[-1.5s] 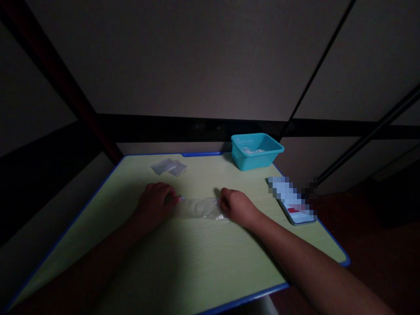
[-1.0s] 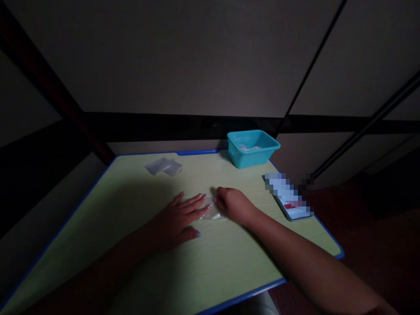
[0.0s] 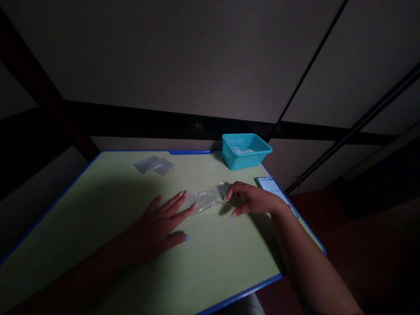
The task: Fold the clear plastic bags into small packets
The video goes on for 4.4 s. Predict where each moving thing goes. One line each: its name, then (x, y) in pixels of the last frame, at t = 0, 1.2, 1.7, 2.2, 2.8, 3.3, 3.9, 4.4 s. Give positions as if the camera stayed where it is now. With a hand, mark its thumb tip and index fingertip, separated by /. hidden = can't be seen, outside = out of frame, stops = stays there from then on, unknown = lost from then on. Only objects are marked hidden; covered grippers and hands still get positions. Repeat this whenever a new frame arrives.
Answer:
clear plastic bag: (204, 200) (208, 207) (210, 207) (210, 208) (209, 206) (208, 206) (204, 196) (198, 200)
left hand: (186, 236)/(195, 207) (187, 249)/(200, 220) (188, 250)/(200, 221) (189, 250)/(201, 219) (187, 249)/(200, 220) (188, 253)/(202, 219) (188, 241)/(196, 215) (188, 237)/(196, 211)
right hand: (231, 216)/(227, 202) (225, 199)/(229, 191) (229, 192)/(231, 193) (227, 198)/(226, 190) (227, 189)/(230, 191) (227, 192)/(227, 194) (192, 235)/(188, 204) (209, 213)/(215, 188)

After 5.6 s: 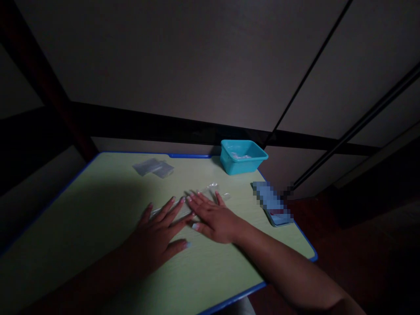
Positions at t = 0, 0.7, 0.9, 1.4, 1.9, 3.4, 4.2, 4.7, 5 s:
clear plastic bag: (199, 195) (191, 206) (194, 205) (197, 203) (191, 205) (178, 215) (177, 209) (187, 212) (196, 208)
left hand: (185, 242)/(193, 217) (186, 243)/(194, 216) (186, 241)/(195, 215) (184, 240)/(194, 213) (171, 204)/(166, 198) (171, 204)/(173, 191) (174, 217)/(173, 209) (182, 214)/(176, 215) (188, 225)/(191, 202)
right hand: (193, 228)/(188, 199) (195, 219)/(189, 198) (203, 207)/(197, 191) (214, 195)/(212, 180) (216, 195)/(216, 179) (185, 240)/(183, 207) (179, 257)/(176, 223) (191, 222)/(193, 203) (205, 200)/(211, 206)

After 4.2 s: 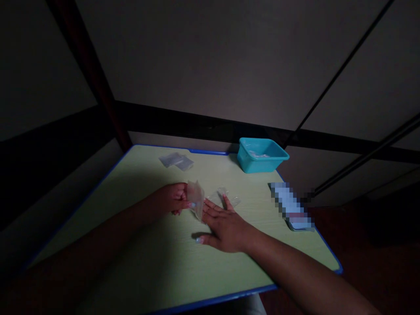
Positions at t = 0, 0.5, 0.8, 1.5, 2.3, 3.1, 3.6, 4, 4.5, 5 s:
clear plastic bag: (196, 199) (206, 202) (214, 200) (216, 203) (219, 201) (219, 201) (218, 201) (216, 201) (218, 200) (218, 197)
left hand: (194, 205)/(193, 198) (201, 204)/(195, 204) (206, 215)/(208, 194) (208, 215)/(212, 188) (205, 212)/(213, 190) (205, 207)/(215, 194) (206, 208)/(216, 195) (204, 204)/(216, 198) (204, 206)/(214, 201) (209, 244)/(224, 218)
right hand: (197, 242)/(194, 211) (209, 212)/(212, 194) (223, 193)/(228, 199) (225, 192)/(231, 194) (232, 192)/(232, 183) (234, 189)/(233, 186) (232, 188)/(228, 185) (232, 189)/(227, 186) (231, 189)/(230, 184) (232, 188)/(230, 184)

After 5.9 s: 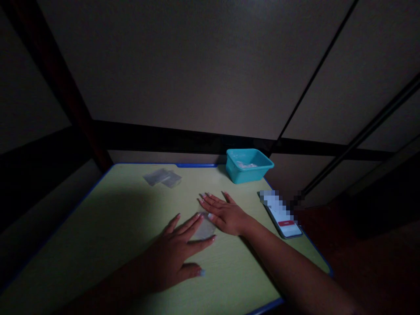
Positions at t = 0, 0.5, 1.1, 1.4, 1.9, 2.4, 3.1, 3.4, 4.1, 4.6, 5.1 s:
left hand: (198, 272)/(215, 239) (198, 260)/(212, 228) (191, 265)/(201, 244) (194, 249)/(202, 245) (195, 246)/(202, 242) (195, 245)/(201, 240) (199, 228)/(199, 226) (193, 229)/(192, 218) (202, 264)/(210, 243) (202, 264)/(210, 243) (200, 269)/(211, 239)
right hand: (209, 217)/(200, 202) (213, 209)/(208, 191) (210, 223)/(203, 204) (210, 226)/(202, 206) (204, 250)/(199, 216) (204, 236)/(206, 234) (217, 206)/(220, 214) (215, 210)/(215, 203) (213, 205)/(213, 203) (211, 210)/(213, 211) (218, 211)/(219, 211)

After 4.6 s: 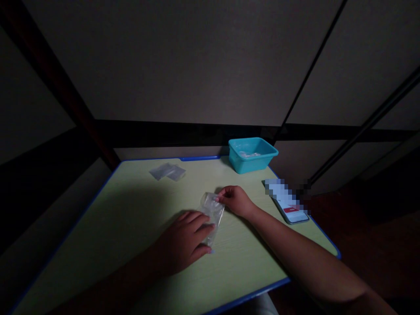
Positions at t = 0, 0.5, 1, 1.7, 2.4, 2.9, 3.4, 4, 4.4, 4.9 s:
clear plastic bag: (212, 214) (213, 213) (212, 213) (213, 212) (213, 208) (211, 211) (204, 220) (204, 220) (207, 223) (209, 222)
left hand: (209, 249)/(216, 230) (208, 253)/(217, 227) (210, 252)/(217, 227) (211, 250)/(214, 230) (210, 252)/(216, 228) (211, 252)/(216, 227) (192, 208)/(192, 205) (193, 215)/(196, 208) (206, 239)/(210, 235) (205, 238)/(208, 236)
right hand: (215, 199)/(217, 201) (222, 200)/(224, 201) (221, 201)/(223, 202) (221, 198)/(223, 200) (214, 223)/(208, 207) (220, 221)/(206, 199) (221, 223)/(203, 201) (220, 223)/(202, 202) (216, 223)/(200, 205) (220, 227)/(201, 207)

